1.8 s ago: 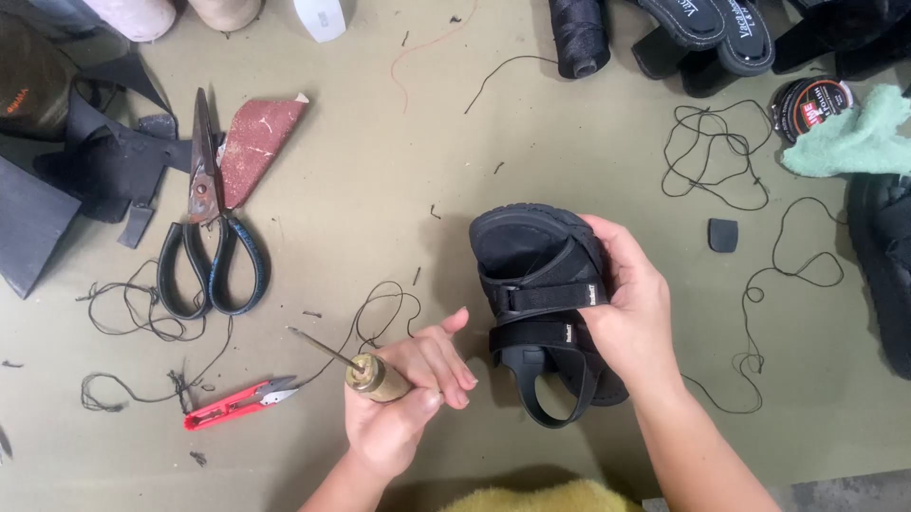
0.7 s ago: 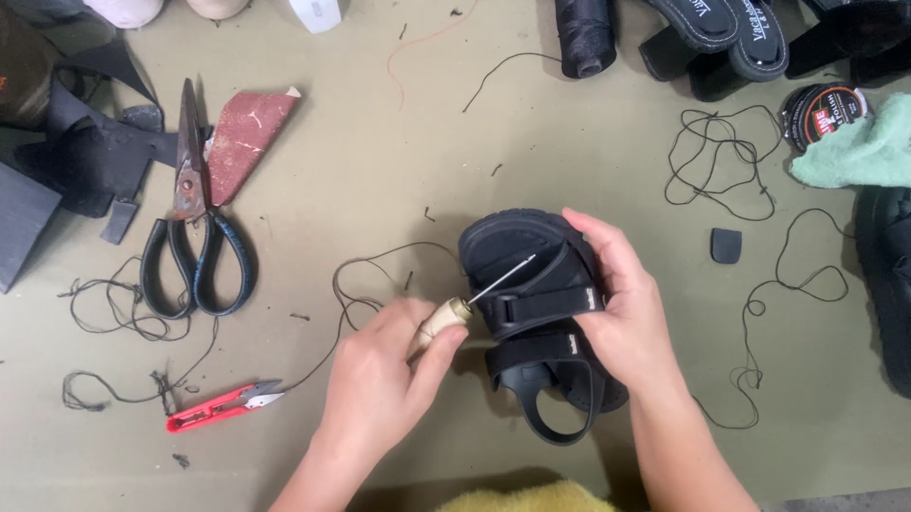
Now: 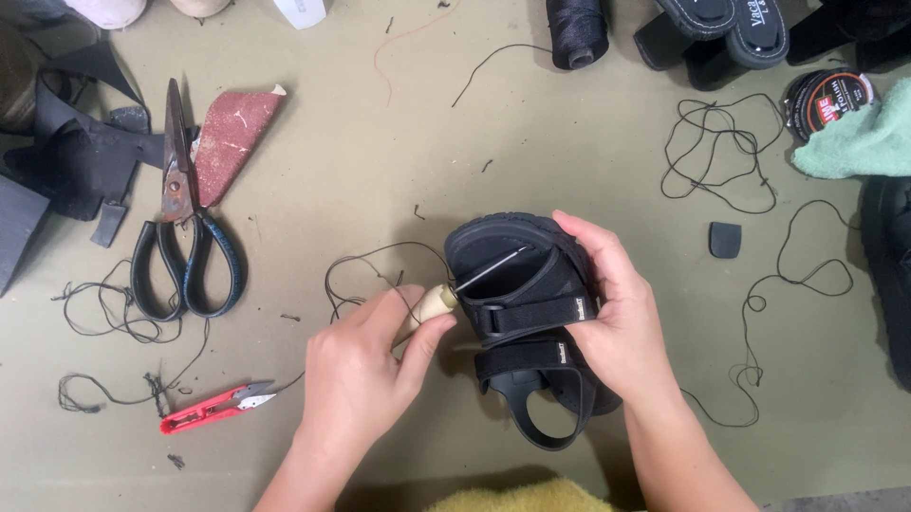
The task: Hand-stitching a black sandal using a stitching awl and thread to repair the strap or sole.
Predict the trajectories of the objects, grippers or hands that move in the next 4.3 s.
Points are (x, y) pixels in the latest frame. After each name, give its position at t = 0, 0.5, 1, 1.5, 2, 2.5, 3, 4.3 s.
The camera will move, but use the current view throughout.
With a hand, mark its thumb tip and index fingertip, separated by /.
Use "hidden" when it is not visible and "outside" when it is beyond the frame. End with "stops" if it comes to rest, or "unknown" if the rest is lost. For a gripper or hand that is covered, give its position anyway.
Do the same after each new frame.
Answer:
wooden-handled stitching awl: (441, 297) (439, 291) (440, 289) (440, 291) (441, 281) (445, 280) (444, 270) (444, 265)
long black stitching thread: (363, 257) (365, 255) (367, 253) (364, 253) (366, 255) (366, 254) (333, 270) (331, 272)
left hand: (443, 318)/(418, 306) (433, 308)/(421, 306) (432, 305)/(416, 313) (434, 309)/(410, 327) (436, 292)/(406, 316) (445, 294)/(423, 280) (440, 281)/(434, 291) (444, 276)/(438, 283)

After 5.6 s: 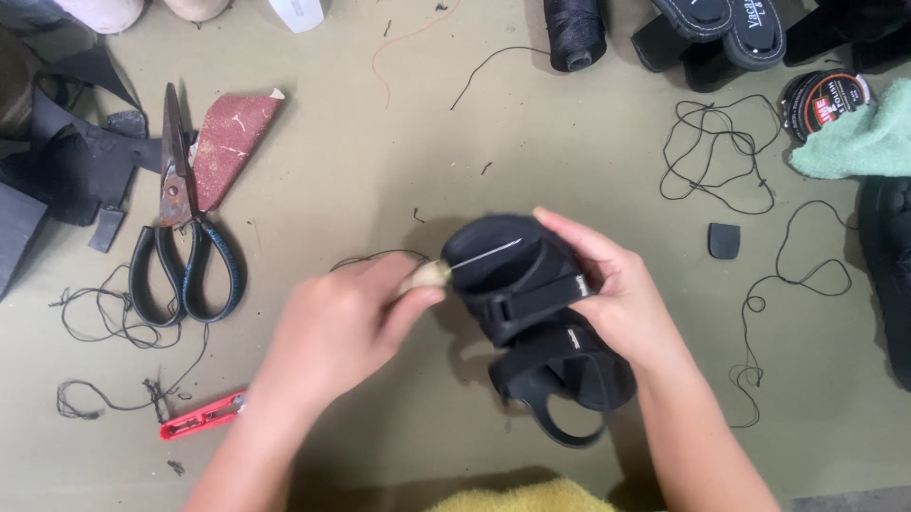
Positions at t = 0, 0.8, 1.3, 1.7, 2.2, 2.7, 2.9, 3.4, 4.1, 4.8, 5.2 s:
black strap sandal: (537, 316) (546, 293) (550, 285) (550, 284) (552, 284) (554, 285) (553, 286) (550, 281) (550, 281) (552, 292) (554, 311)
wooden-handled stitching awl: (434, 273) (375, 277) (425, 241) (426, 241) (440, 240) (456, 247) (457, 246) (431, 228) (429, 226) (352, 233) (318, 378)
long black stitching thread: (363, 257) (400, 292) (414, 296) (415, 295) (424, 297) (430, 300) (425, 299) (406, 278) (412, 281) (396, 285) (377, 286)
left hand: (437, 288)/(407, 295) (362, 291)/(365, 285) (450, 249)/(393, 252) (451, 249)/(386, 252) (457, 245)/(401, 240) (467, 249)/(414, 235) (469, 251)/(419, 232) (450, 244)/(404, 233) (455, 246)/(416, 238) (386, 247)/(327, 248) (370, 396)/(380, 360)
right hand: (532, 295)/(543, 215) (510, 274)/(517, 230) (521, 264)/(519, 247) (520, 263)/(521, 245) (522, 265)/(522, 247) (522, 266)/(523, 249) (521, 268)/(522, 250) (520, 264)/(519, 247) (519, 269)/(518, 250) (521, 271)/(523, 254) (545, 270)/(551, 252)

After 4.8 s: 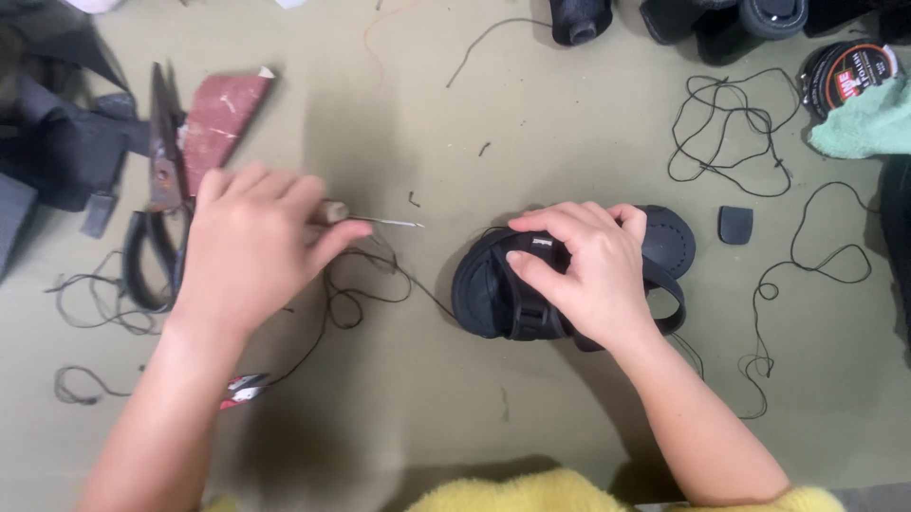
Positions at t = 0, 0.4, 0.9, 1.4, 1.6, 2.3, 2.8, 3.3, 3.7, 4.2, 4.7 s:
black strap sandal: (544, 274) (548, 281) (550, 314) (555, 321) (555, 322) (554, 316) (566, 311) (572, 294) (520, 336) (510, 353) (510, 353)
wooden-handled stitching awl: (335, 213) (302, 362) (286, 352) (298, 348) (308, 339) (315, 337) (313, 341) (306, 349) (322, 361) (391, 308) (425, 282)
long black stitching thread: (382, 267) (363, 269) (351, 284) (365, 286) (364, 283) (362, 274) (353, 274) (345, 286) (347, 273) (346, 274) (354, 255)
left hand: (370, 227)/(310, 229) (354, 381)/(367, 345) (333, 357)/(365, 340) (347, 348)/(384, 321) (359, 337)/(388, 313) (370, 339)/(392, 317) (367, 348)/(391, 322) (351, 363)/(386, 334) (362, 397)/(389, 339) (420, 336)/(401, 255) (435, 309)/(433, 247)
right hand: (512, 253)/(515, 236) (536, 251)/(544, 232) (538, 319)/(556, 291) (540, 338)/(560, 305) (541, 335)/(559, 303) (543, 324)/(559, 292) (588, 327)/(560, 289) (567, 305)/(563, 244) (530, 317)/(538, 285) (532, 262)/(513, 230) (538, 252)/(539, 264)

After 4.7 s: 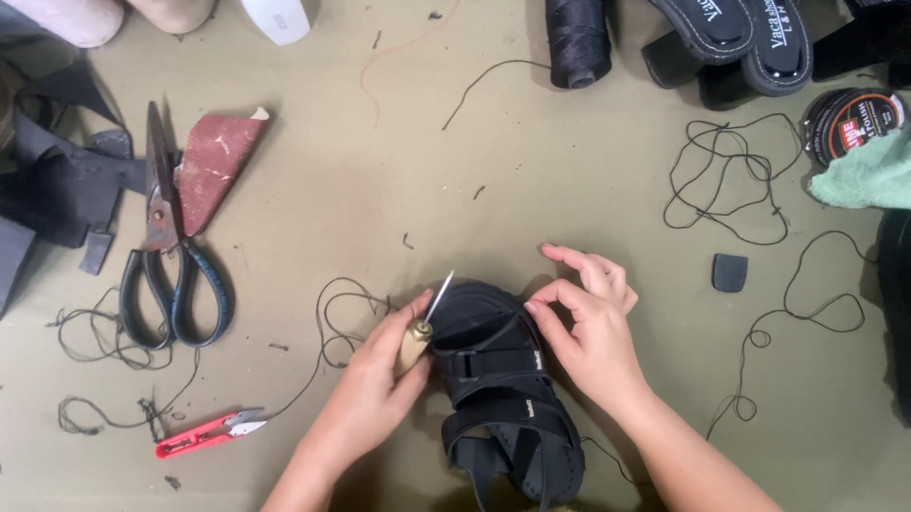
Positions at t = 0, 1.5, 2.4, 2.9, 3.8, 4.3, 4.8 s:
black strap sandal: (504, 391) (504, 410) (487, 423) (525, 377) (517, 389) stops
wooden-handled stitching awl: (419, 334) (314, 416) (347, 409) (417, 438) (462, 433) (452, 437) (454, 452)
long black stitching thread: (349, 306) (384, 416) (348, 357) (349, 370) (365, 394) stops
left hand: (428, 361)/(427, 298) (359, 432)/(363, 446) (387, 428)/(384, 441) (444, 475)/(405, 416) (430, 474)/(461, 422) (426, 490)/(450, 423) (444, 496)/(462, 418)
right hand: (532, 305)/(533, 316) (571, 321)/(552, 338) (479, 422)/(492, 325) (524, 406)/(528, 300) (504, 420)/(514, 316) (495, 426)/(506, 323) (495, 414)/(511, 319)

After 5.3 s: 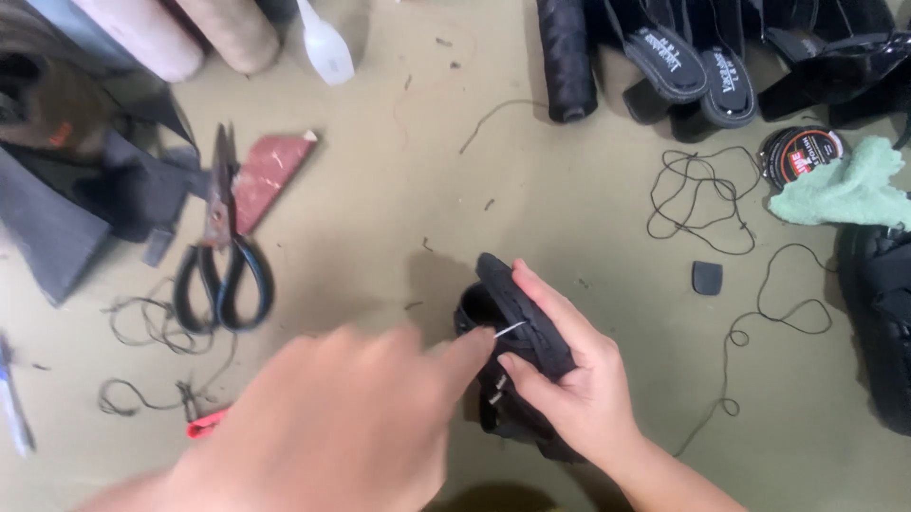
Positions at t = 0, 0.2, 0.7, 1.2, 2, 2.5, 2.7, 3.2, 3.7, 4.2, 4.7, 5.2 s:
black strap sandal: (515, 353) (519, 411) (515, 385) (531, 357) (545, 347) (545, 347) (545, 347) (501, 365) (474, 397) (477, 390) stops
wooden-handled stitching awl: (498, 334) (474, 324) (417, 300) (279, 362) (186, 401) (137, 377) (206, 343) (293, 314) (406, 340) (438, 316) (295, 247) (408, 372)
long black stitching thread: (418, 301) (426, 287) (444, 259) (397, 333) (430, 331) (365, 304) (365, 304) (365, 304) (365, 304) (365, 304) (372, 288) (378, 264)
left hand: (390, 405)/(454, 375) (467, 327)/(440, 350) (411, 293)/(432, 324) (295, 395)/(317, 381) (212, 408)/(234, 388) (183, 387)/(154, 335) (223, 371)/(203, 339) (304, 345)/(296, 336) (431, 350)/(409, 358) (460, 342)/(449, 328) (339, 274)/(323, 274) (399, 390)/(389, 370)
right hand: (507, 358)/(519, 276) (490, 359)/(500, 300) (520, 392)/(504, 306) (545, 309)/(541, 258) (642, 322)/(628, 320) (836, 421)/(848, 347) (582, 407)/(635, 297) (503, 418)/(502, 340) (474, 460)/(466, 388) (485, 449)/(489, 368) (494, 391)/(474, 356) (500, 381)/(479, 358)

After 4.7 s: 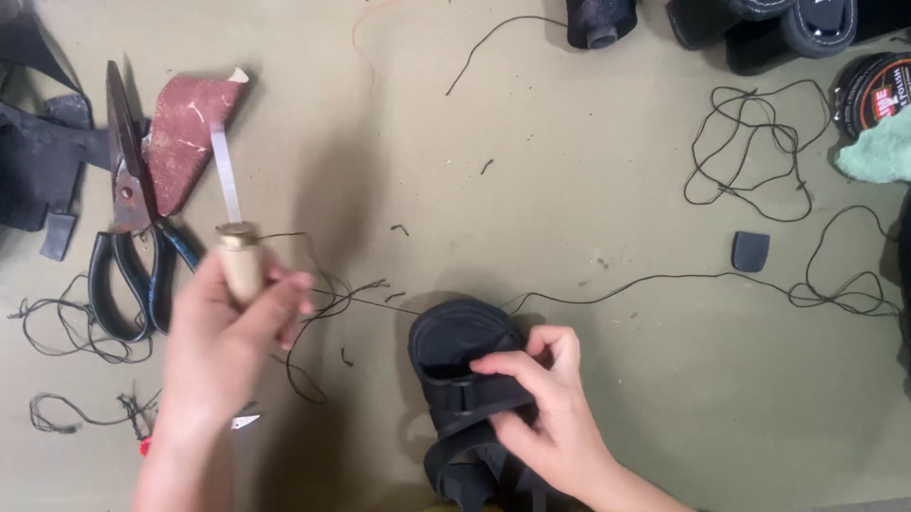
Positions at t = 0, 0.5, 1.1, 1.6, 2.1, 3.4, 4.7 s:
black strap sandal: (473, 401) (474, 402) (474, 403) (475, 401) (478, 398) (481, 385) (483, 383)
wooden-handled stitching awl: (239, 253) (399, 396) (425, 393) (429, 390) (432, 385) (451, 375) (470, 358)
long black stitching thread: (349, 296) (355, 255) stops
left hand: (304, 282)/(281, 285) (390, 422)/(377, 394) (421, 422)/(386, 408) (426, 418)/(389, 415) (426, 411)/(390, 413) (452, 398)/(418, 402) (471, 376)/(438, 381)
right hand: (503, 411)/(479, 371) (510, 399)/(484, 374) (513, 404)/(480, 375) (516, 400)/(480, 368) (524, 396)/(508, 369) (529, 382)/(505, 362) (528, 387)/(507, 360)

